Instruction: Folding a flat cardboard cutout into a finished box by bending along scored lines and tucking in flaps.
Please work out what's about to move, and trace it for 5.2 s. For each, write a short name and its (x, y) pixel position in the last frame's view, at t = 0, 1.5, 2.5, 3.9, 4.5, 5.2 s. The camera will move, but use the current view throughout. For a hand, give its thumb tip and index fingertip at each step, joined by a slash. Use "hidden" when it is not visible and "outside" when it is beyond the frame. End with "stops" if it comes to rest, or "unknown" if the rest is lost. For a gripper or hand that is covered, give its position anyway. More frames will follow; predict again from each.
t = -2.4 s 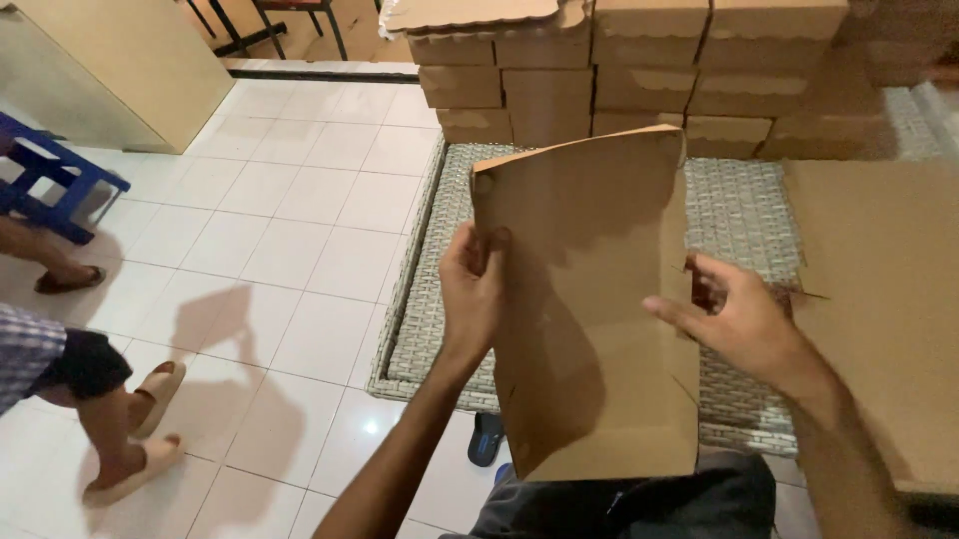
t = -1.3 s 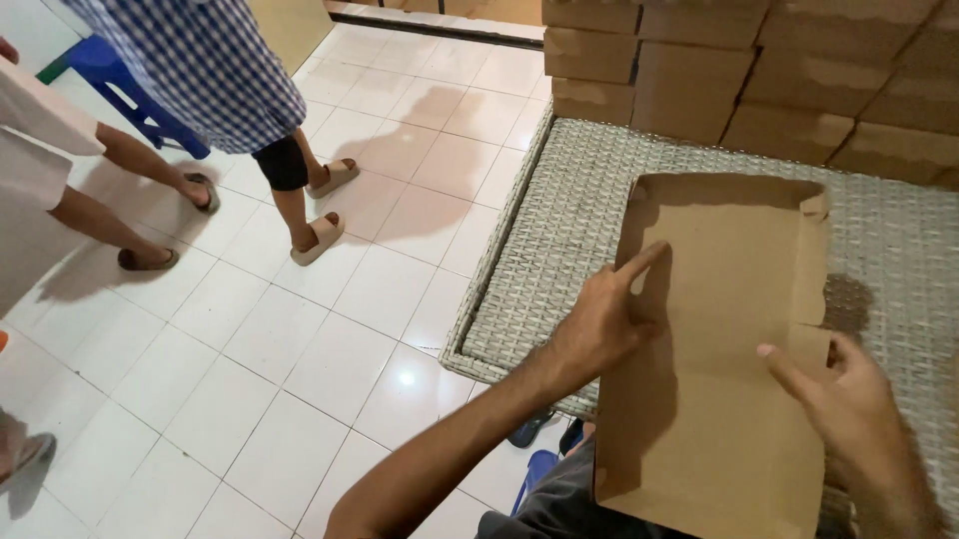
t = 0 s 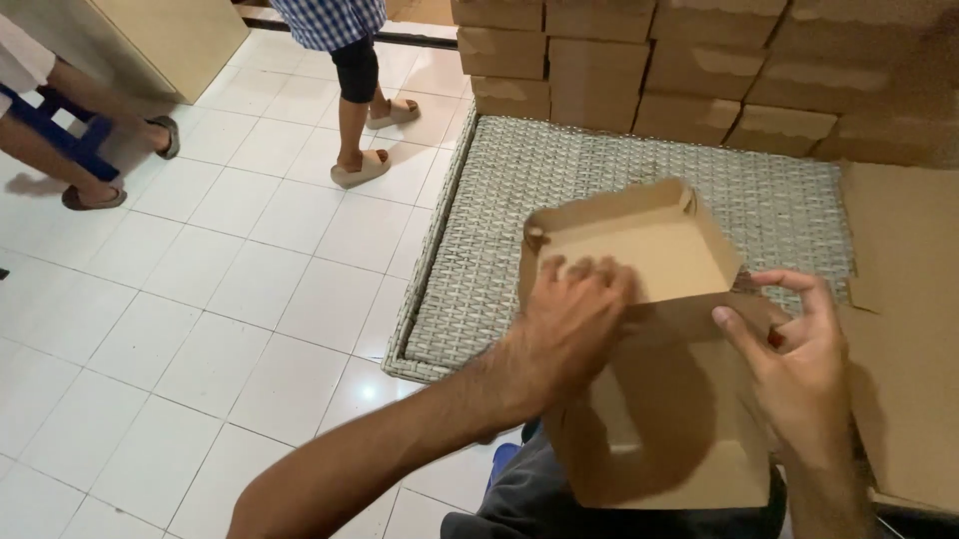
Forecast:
brown cardboard clamshell box: (656, 337) (666, 312) (648, 275) (627, 279) (634, 289) (635, 297)
left hand: (628, 335)/(624, 293) (546, 214)/(569, 236) (584, 255)/(580, 233) (565, 272)/(561, 247) (560, 289)/(555, 249) (575, 298)/(554, 268)
right hand: (722, 314)/(757, 285) (729, 301)/(733, 281) (717, 347)/(748, 296) (720, 322)/(704, 271) (721, 297)/(714, 261) (719, 285)/(702, 274)

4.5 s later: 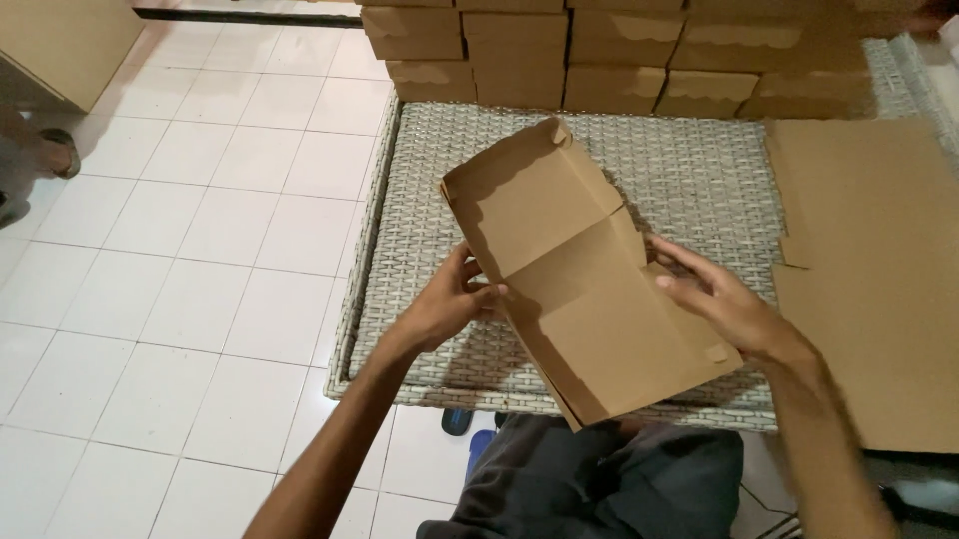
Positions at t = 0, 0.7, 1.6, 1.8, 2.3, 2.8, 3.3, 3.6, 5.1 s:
brown cardboard clamshell box: (577, 277) (579, 285) (581, 285) (573, 299) (588, 285) (583, 281) (587, 282) (585, 277) (598, 315)
left hand: (501, 287)/(493, 244) (517, 296)/(494, 264) (530, 293)/(498, 262) (505, 244)/(493, 254) (514, 275)/(520, 257) (512, 279)/(515, 261) (515, 280)/(515, 258) (521, 275)/(533, 265) (510, 375)/(554, 356)
right hand: (662, 278)/(653, 237) (660, 261)/(644, 251) (645, 260)/(626, 239) (645, 259)/(628, 241) (706, 252)/(683, 251) (693, 282)/(697, 255) (691, 284)/(673, 264) (663, 313)/(668, 255) (671, 274)/(646, 251)

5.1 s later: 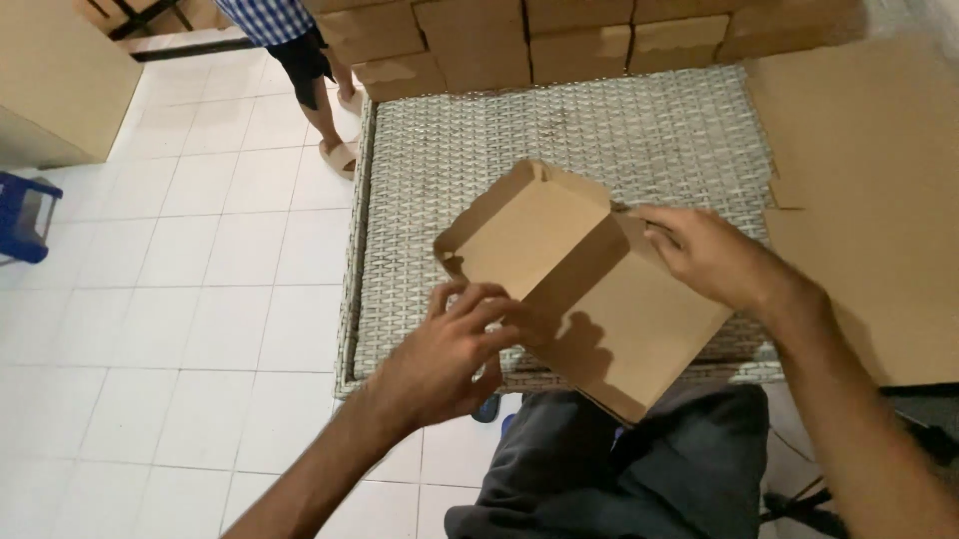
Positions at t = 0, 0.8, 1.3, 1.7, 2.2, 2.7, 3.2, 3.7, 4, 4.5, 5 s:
brown cardboard clamshell box: (577, 284) (613, 263) (629, 269) (647, 284) (651, 288) (643, 283) (647, 283) (636, 297) (626, 307) (626, 308) (622, 287)
left hand: (495, 354)/(535, 331) (640, 353)/(634, 352) (687, 328)/(676, 332) (705, 342)/(698, 347) (702, 345)/(690, 354) (701, 349)/(696, 338) (705, 352)/(697, 339) (713, 354)/(710, 349) (712, 347)/(692, 347) (724, 341)/(693, 361) (713, 351)/(675, 356)
right hand: (646, 233)/(622, 214) (711, 371)/(705, 370) (710, 338)/(699, 349) (719, 361)/(705, 365) (712, 369)/(704, 371) (712, 379)/(707, 374) (711, 372)/(708, 379) (706, 366)/(704, 372) (714, 367)/(712, 369) (714, 364)/(700, 371) (693, 397)/(684, 373)

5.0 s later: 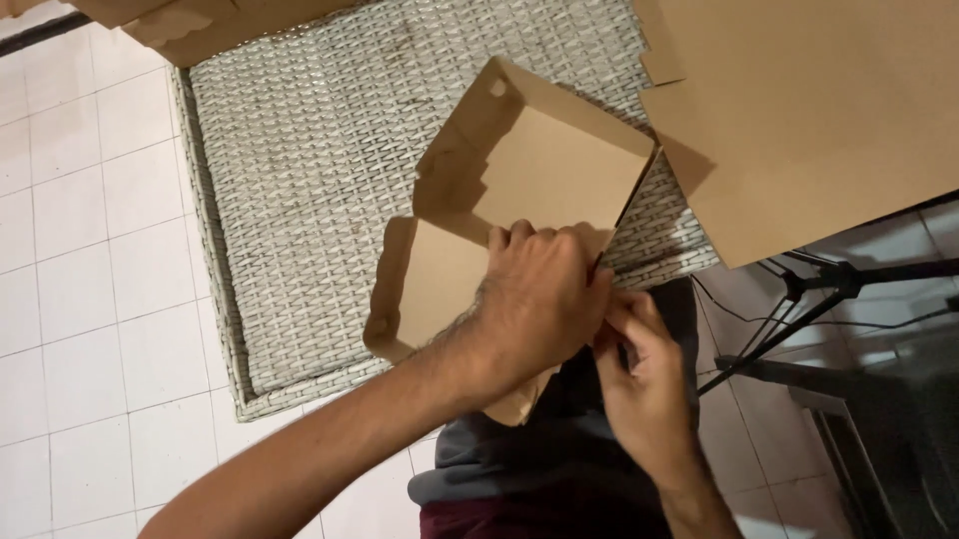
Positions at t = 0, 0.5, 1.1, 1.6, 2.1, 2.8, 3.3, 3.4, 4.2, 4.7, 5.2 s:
brown cardboard clamshell box: (502, 225) (501, 212) (501, 206) (499, 205) (488, 203) (485, 302) (476, 268) (470, 266) (474, 241) (477, 255) (476, 257)
left hand: (608, 269)/(574, 283) (567, 285)/(566, 265) (556, 275)/(562, 258) (544, 271)/(555, 264) (530, 272)/(536, 266) (377, 275)/(393, 268) (371, 244)/(402, 224) (378, 235)/(399, 232) (579, 233)/(540, 281) (544, 305)/(545, 316) (540, 304)/(544, 319)
right hand: (595, 324)/(583, 301) (626, 265)/(599, 256) (608, 263)/(590, 252) (594, 265)/(581, 259) (583, 272)/(566, 266) (602, 245)/(604, 239) (555, 349)/(561, 320) (564, 343)/(567, 318) (568, 337)/(580, 310) (562, 314)/(562, 309) (577, 319)/(564, 302)

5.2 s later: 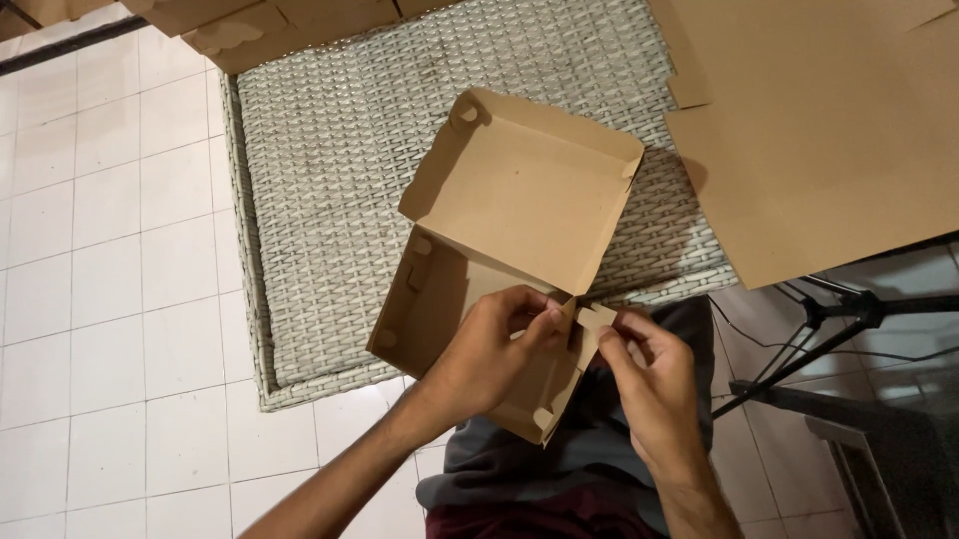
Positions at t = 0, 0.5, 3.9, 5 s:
brown cardboard clamshell box: (502, 262) (503, 236) (449, 346) (451, 270)
left hand: (562, 310)/(565, 326) (558, 312)/(562, 322) (574, 516)/(575, 499) (547, 352)/(572, 342)
right hand: (597, 328)/(584, 311) (608, 351)/(602, 344) (572, 363)/(577, 349) (581, 346)/(604, 351)

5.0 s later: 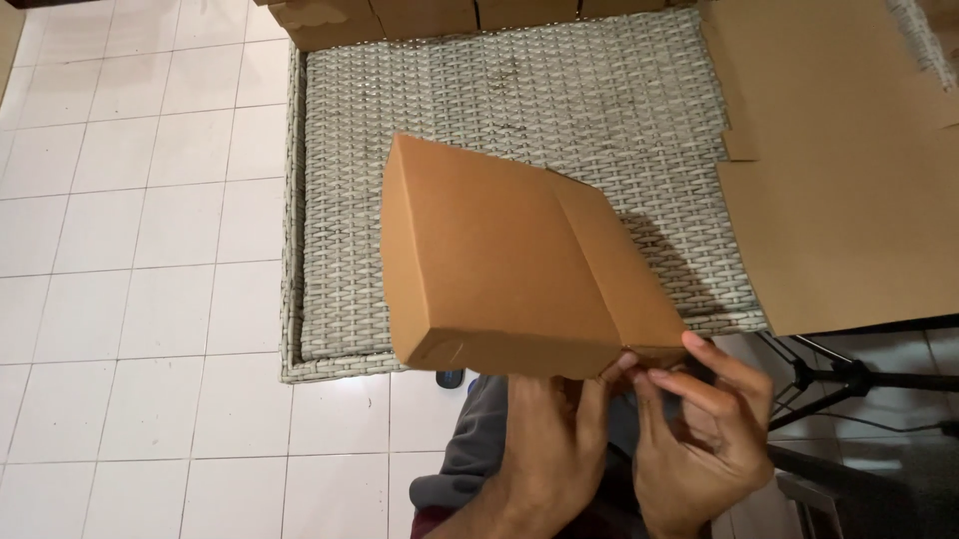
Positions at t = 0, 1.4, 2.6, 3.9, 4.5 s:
brown cardboard clamshell box: (524, 269) (648, 199) (595, 270) (571, 258) (564, 258)
left hand: (617, 358)/(638, 353) (545, 268)/(540, 182) (483, 240)/(523, 179) (478, 305)/(508, 260) (475, 299)/(464, 269)
right hand: (633, 361)/(660, 367) (690, 249)/(715, 209) (676, 293)/(688, 226) (623, 363)/(676, 323) (628, 348)/(645, 313)

